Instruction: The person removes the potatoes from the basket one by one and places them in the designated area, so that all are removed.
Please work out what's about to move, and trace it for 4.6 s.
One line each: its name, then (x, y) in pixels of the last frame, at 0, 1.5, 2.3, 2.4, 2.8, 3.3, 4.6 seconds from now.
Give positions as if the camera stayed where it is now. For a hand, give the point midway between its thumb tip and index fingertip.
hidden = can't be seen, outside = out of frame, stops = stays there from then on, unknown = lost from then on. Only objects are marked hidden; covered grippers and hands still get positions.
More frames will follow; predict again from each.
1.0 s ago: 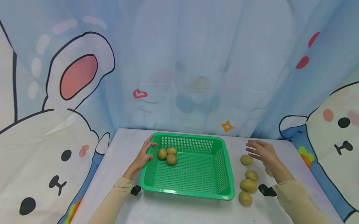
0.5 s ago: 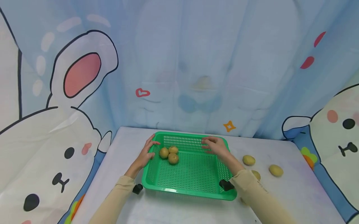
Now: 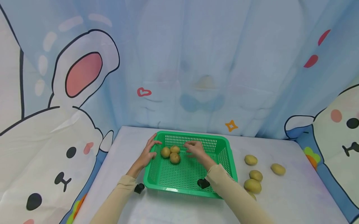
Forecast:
pale yellow potato: (175, 150) (174, 149) (184, 145) (185, 144) (198, 143) (236, 149) (282, 189)
right hand: (195, 143) (187, 147) (197, 141) (199, 140) (212, 139) (247, 145) (294, 184)

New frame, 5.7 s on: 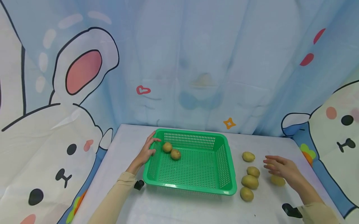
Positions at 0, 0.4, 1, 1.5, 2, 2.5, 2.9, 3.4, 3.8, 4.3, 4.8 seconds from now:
brownish potato: (176, 154) (176, 154) (176, 154) (176, 154) (175, 156) (177, 157) (192, 150) (224, 148) (254, 161) (270, 185) (265, 192)
right hand: (272, 156) (245, 142) (201, 136) (191, 142) (184, 149) (186, 149) (201, 143) (233, 140) (263, 152) (276, 176) (272, 182)

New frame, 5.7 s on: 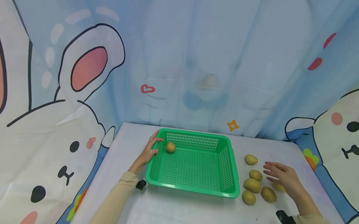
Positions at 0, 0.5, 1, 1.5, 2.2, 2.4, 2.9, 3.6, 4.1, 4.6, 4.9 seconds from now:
golden yellow potato: (171, 147) (171, 147) (171, 147) (171, 147) (169, 147) (168, 148) (170, 149) (209, 148) (242, 165) (263, 186) (261, 193)
right hand: (273, 161) (246, 143) (205, 138) (191, 143) (181, 144) (180, 144) (182, 146) (221, 145) (254, 162) (273, 182) (272, 188)

